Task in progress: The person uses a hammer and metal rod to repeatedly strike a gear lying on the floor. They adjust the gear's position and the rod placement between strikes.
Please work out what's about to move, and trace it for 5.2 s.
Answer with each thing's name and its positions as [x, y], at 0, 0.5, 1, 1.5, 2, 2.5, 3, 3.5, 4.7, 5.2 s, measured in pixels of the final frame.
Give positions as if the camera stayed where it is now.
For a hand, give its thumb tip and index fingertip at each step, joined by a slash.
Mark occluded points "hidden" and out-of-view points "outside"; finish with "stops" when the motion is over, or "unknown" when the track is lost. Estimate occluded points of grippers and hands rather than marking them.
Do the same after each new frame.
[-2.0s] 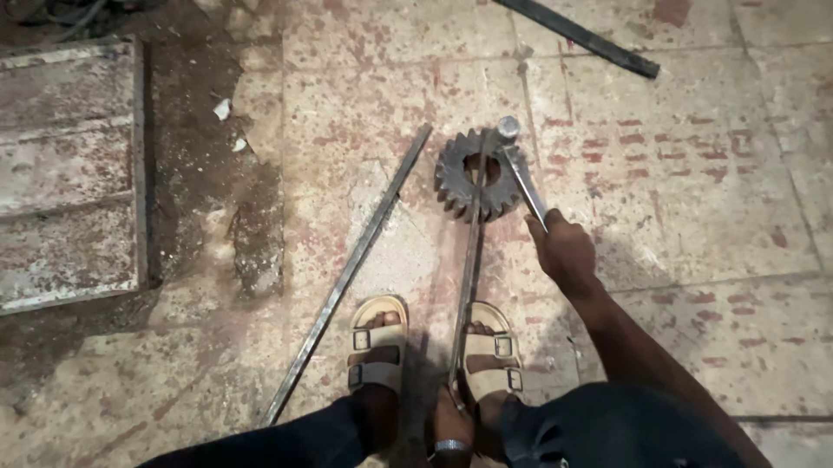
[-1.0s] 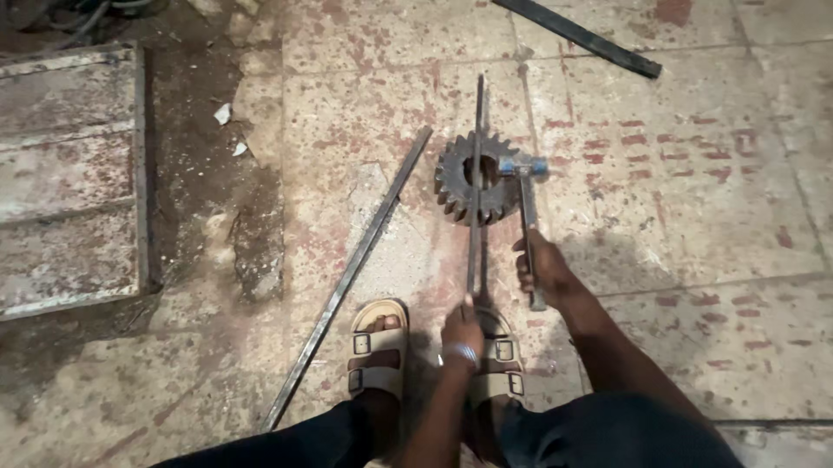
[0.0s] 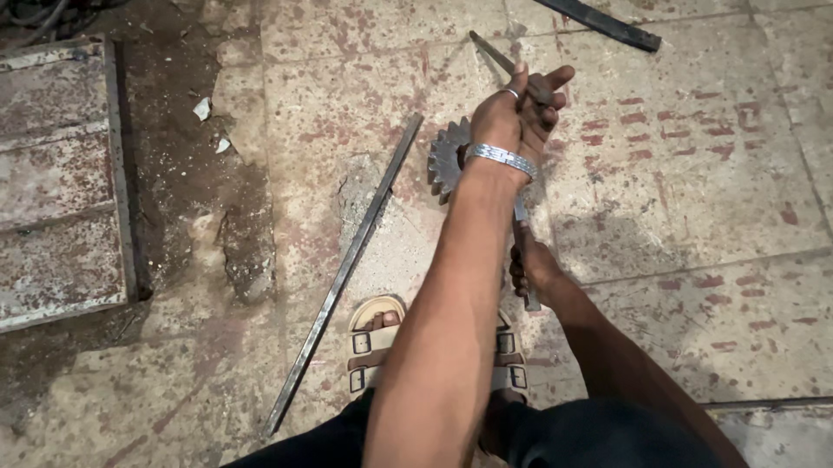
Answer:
blue-headed metal hammer: [521, 213] [520, 211] [516, 214] [518, 211] [519, 207] [517, 196] [526, 202] [499, 185] [516, 169] [530, 148]
thin dark metal rod: [510, 68] [515, 74] [507, 86] [504, 89] [498, 104] [468, 161] [467, 198] [465, 213] [466, 251] [462, 259]
left hand: [517, 61]/[541, 78] [522, 74]/[551, 87] [515, 93]/[538, 100] [514, 100]/[531, 110] [503, 118]/[523, 125] [468, 259]/[475, 269] [450, 311]/[458, 323] [460, 326]/[458, 339] [375, 384]/[380, 408] [370, 387]/[375, 410]
right hand: [525, 222]/[522, 258] [523, 222]/[521, 258] [523, 221]/[520, 257] [524, 217]/[520, 254] [524, 203]/[520, 239] [521, 206]/[519, 243] [528, 232]/[527, 262] [505, 221]/[523, 229] [516, 206]/[532, 209] [532, 197]/[544, 213]

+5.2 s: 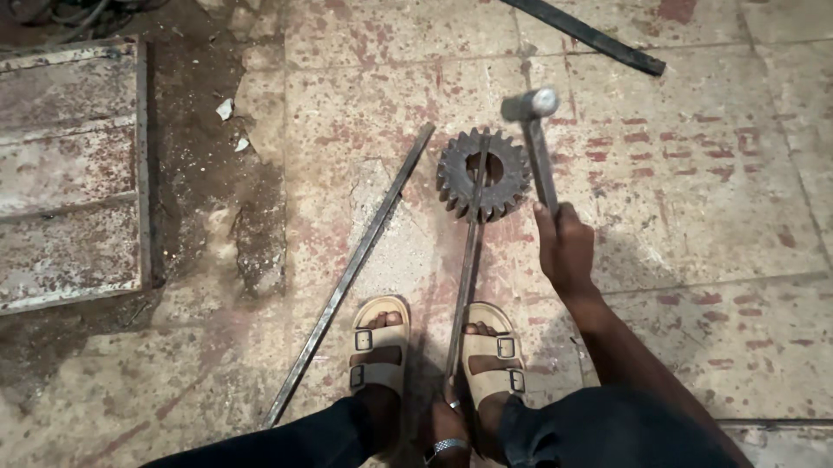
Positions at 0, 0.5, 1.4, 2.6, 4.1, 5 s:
blue-headed metal hammer: [540, 162] [516, 214] [530, 238] [526, 220] [526, 206] [548, 171]
thin dark metal rod: [467, 268] [464, 250] [504, 97] [515, 80] [482, 141] [474, 174]
left hand: [371, 390]/[374, 414] [447, 357]/[448, 371] [514, 129]/[529, 127] [518, 96]/[538, 92] [479, 208]/[486, 208] [462, 280]/[466, 299]
right hand: [540, 209]/[550, 225] [516, 234]/[515, 255] [532, 254]/[527, 288] [528, 229]/[526, 264] [528, 218]/[524, 252] [544, 207]/[544, 232]

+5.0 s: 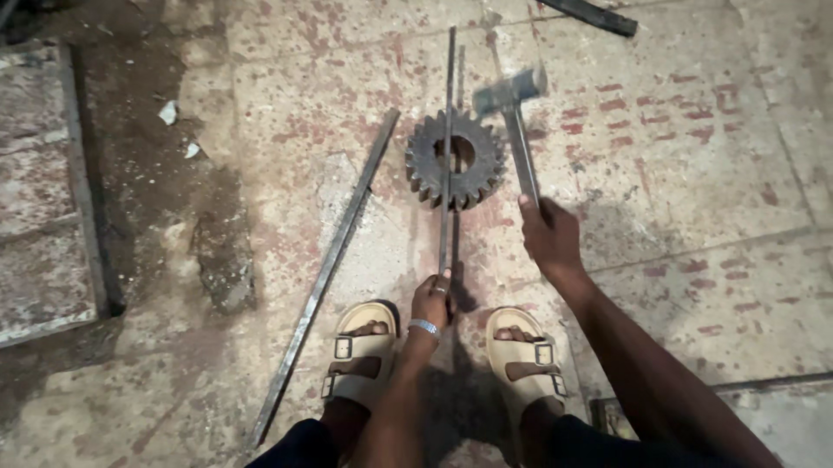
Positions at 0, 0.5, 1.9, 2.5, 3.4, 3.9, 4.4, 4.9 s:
blue-headed metal hammer: [523, 156] [493, 198] [502, 177] [527, 159] [505, 201] [490, 184] [505, 201] [509, 204]
thin dark metal rod: [446, 162] [447, 188] [447, 237] [447, 252] [450, 223] [439, 159] [470, 95] [467, 93]
left hand: [444, 275]/[449, 295] [448, 307]/[450, 306] [449, 371]/[441, 363] [443, 388]/[434, 379] [458, 359]/[454, 351] [449, 250]/[465, 267] [477, 103]/[507, 123] [471, 102]/[500, 99]
right hand: [521, 196]/[524, 222] [506, 231]/[526, 238] [514, 212]/[537, 219] [533, 198]/[557, 208] [513, 211]/[501, 236] [502, 212]/[486, 223] [510, 212]/[502, 238] [511, 207]/[504, 237]

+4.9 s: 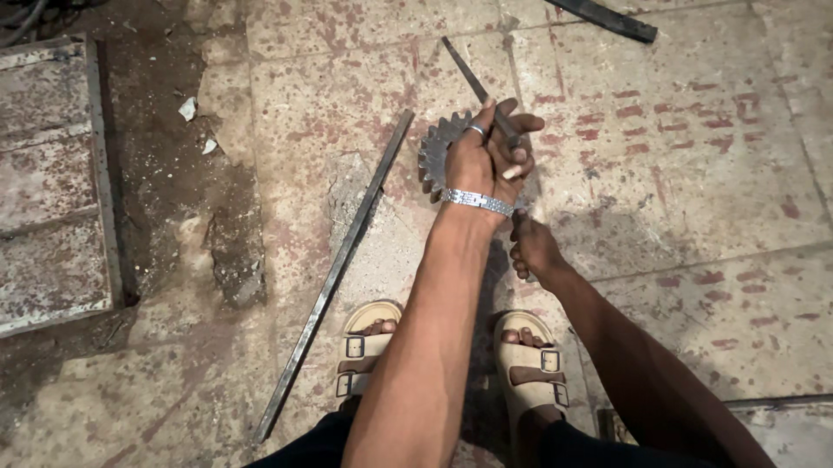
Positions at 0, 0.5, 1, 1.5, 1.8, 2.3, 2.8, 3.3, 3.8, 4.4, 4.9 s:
blue-headed metal hammer: [521, 205] [520, 210] [518, 216] [510, 183] [514, 185] [553, 146] [519, 183] [521, 201] [537, 153] [570, 127] [542, 220]
thin dark metal rod: [482, 94] [483, 76] [483, 86] [471, 211] [468, 189] [473, 167] [466, 184] [477, 213] [471, 223] [467, 239] [457, 226]
left hand: [486, 103]/[514, 101] [482, 74]/[515, 79] [493, 90]/[515, 111] [482, 316]/[481, 316] [469, 310]/[476, 332] [468, 281]/[469, 291] [463, 303]/[462, 313] [472, 332]/[467, 336] [467, 345]/[461, 352] [463, 370]/[460, 380] [462, 346]/[464, 344]
right hand: [523, 209]/[515, 239] [522, 209]/[514, 238] [522, 213]/[511, 239] [519, 213]/[511, 239] [514, 211]/[506, 229] [550, 201]/[558, 209] [528, 225]/[543, 242] [525, 237]/[543, 245] [528, 202]/[534, 214] [553, 186]/[554, 200] [548, 243]/[540, 264]

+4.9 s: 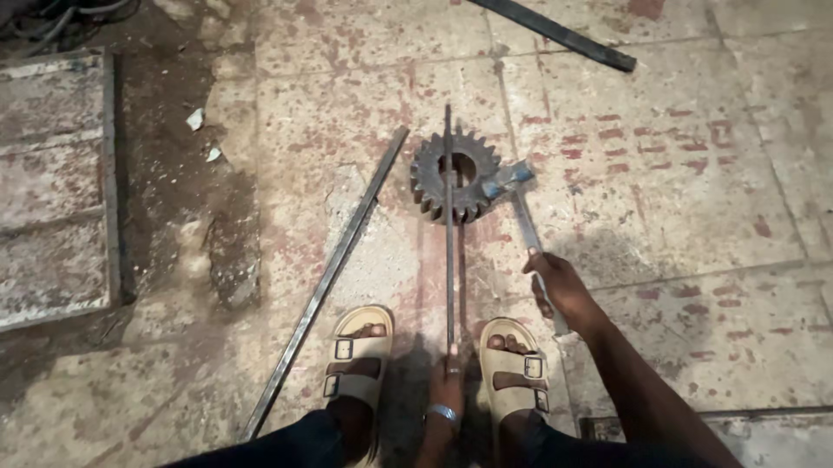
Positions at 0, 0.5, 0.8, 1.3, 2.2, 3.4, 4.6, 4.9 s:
blue-headed metal hammer: [528, 231] [510, 238] [507, 224] [508, 222] [502, 222] [541, 142] [489, 182] [532, 110]
thin dark metal rod: [449, 239] [480, 141] [487, 95] [485, 120] [480, 124] [450, 183] [457, 182] [459, 182]
left hand: [452, 356]/[455, 354] [492, 153]/[510, 153] [497, 90]/[525, 106] [498, 136]/[509, 144] [496, 146]/[507, 155] [452, 291]/[448, 303] stops
right hand: [534, 254]/[526, 274] [510, 238]/[502, 265] [514, 238]/[506, 268] [514, 237]/[507, 268] [509, 219]/[504, 252] [530, 196]/[529, 216] [502, 213]/[519, 223] [525, 165]/[529, 175]

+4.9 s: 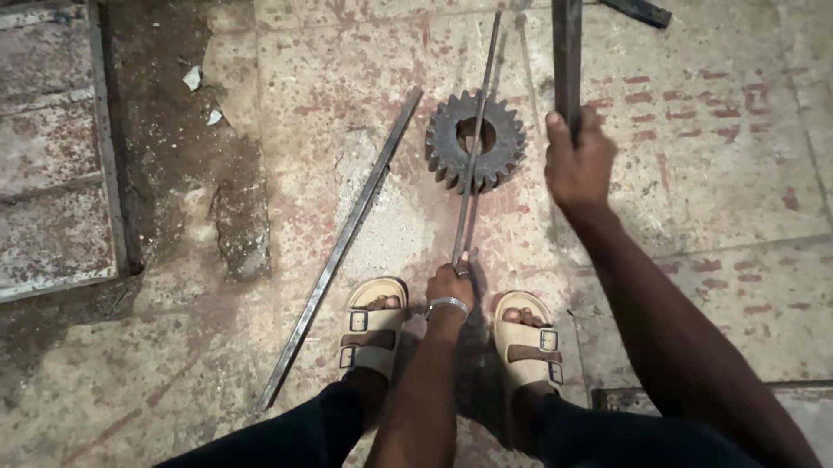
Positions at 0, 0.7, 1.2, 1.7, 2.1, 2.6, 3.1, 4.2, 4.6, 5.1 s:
blue-headed metal hammer: [568, 65] [565, 74] [538, 146] [515, 142] [528, 99] [570, 62] [519, 113] [535, 155] [583, 94] [519, 170]
thin dark metal rod: [475, 146] [468, 157] [462, 163] [452, 204] [455, 210] [459, 226] [448, 225] [473, 158] [472, 142] [467, 143]
left hand: [465, 259]/[456, 272] [453, 279]/[446, 284] [443, 288]/[436, 299] [433, 325]/[427, 335] [434, 332]/[427, 343] [434, 341]/[420, 334] [429, 349]/[418, 337] [454, 280]/[444, 293] [448, 264]/[437, 280] [452, 252]/[439, 264]
right hand: [555, 128]/[557, 140] [555, 138]/[551, 151] [543, 187]/[560, 207] [519, 184]/[533, 190] [521, 152]/[533, 152] [561, 128]/[562, 152] [525, 162]/[537, 181] [532, 192]/[550, 200] [565, 163]/[570, 180] [531, 206]/[557, 221]

